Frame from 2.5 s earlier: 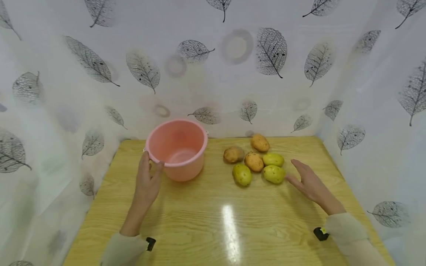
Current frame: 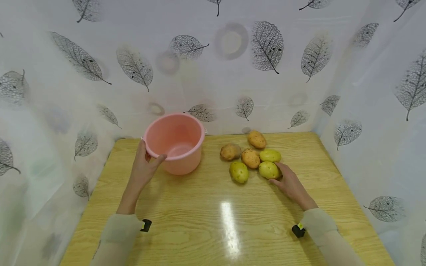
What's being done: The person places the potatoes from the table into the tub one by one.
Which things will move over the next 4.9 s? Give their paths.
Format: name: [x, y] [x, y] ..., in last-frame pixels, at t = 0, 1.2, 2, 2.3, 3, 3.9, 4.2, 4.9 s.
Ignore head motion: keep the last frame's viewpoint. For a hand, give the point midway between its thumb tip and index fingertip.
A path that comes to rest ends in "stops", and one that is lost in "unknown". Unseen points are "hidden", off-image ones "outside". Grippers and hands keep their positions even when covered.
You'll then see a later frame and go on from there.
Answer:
yellow-green potato: [269, 170] [270, 172] [272, 168] [273, 163] [269, 150] [236, 136] [224, 132] [196, 127]
right hand: [273, 172] [273, 173] [276, 169] [277, 163] [271, 150] [237, 137] [224, 132] [197, 127]

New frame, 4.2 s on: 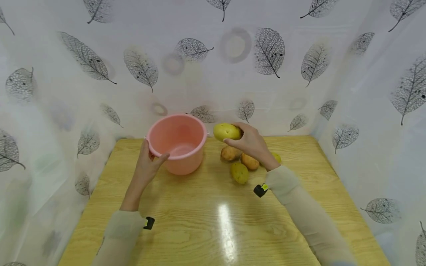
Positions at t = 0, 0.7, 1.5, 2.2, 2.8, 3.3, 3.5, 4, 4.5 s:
yellow-green potato: [226, 132] [200, 127] [177, 132] [174, 140] [174, 150] [179, 150] stops
right hand: [227, 133] [200, 127] [176, 136] [176, 145] [178, 145] [177, 139] [182, 133] [212, 123] [246, 123]

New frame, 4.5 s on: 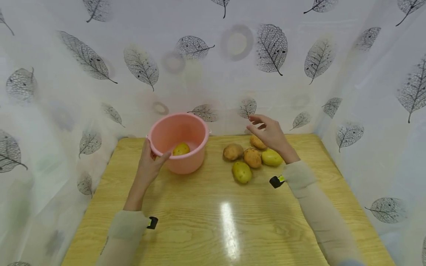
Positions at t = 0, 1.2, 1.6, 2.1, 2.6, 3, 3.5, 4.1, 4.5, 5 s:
yellow-green potato: [272, 158] [272, 158] [272, 158] [271, 157] [271, 157] [271, 157] [270, 158] [271, 159] [275, 154] [279, 148]
right hand: [248, 122] [282, 139] [275, 149] [272, 156] [272, 158] [272, 159] [271, 158] [273, 159] [276, 154] [280, 148]

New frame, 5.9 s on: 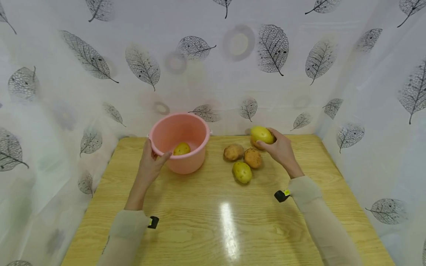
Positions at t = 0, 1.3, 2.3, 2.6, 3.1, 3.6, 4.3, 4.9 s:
yellow-green potato: [262, 135] [212, 117] [190, 125] [189, 126] [191, 144] [185, 153] stops
right hand: [262, 135] [210, 118] [189, 126] [187, 127] [189, 129] [193, 127] [219, 127] [243, 132]

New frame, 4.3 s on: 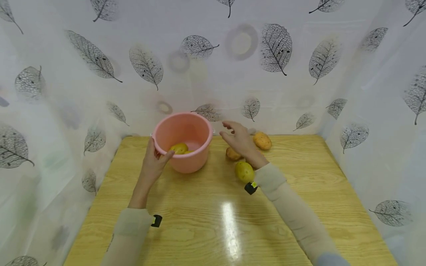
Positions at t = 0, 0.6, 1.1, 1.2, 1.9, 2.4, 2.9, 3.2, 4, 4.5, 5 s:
right hand: [221, 127] [245, 132] [257, 143] [258, 146] [254, 164] [248, 172] [245, 173] [244, 172] [244, 172] [243, 172] [244, 165]

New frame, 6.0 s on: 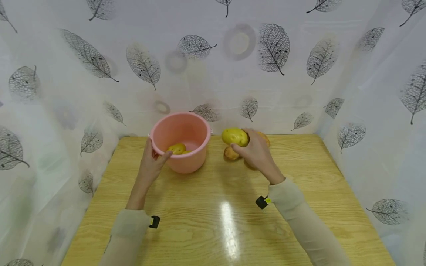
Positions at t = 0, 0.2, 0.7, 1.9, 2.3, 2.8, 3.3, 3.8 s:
spotted yellow-green potato: [235, 137] [230, 133] [217, 126] [193, 122] [190, 122] [188, 124] [192, 144] [195, 143]
right hand: [236, 138] [230, 133] [217, 127] [193, 124] [191, 126] [187, 124] [188, 126] [201, 123]

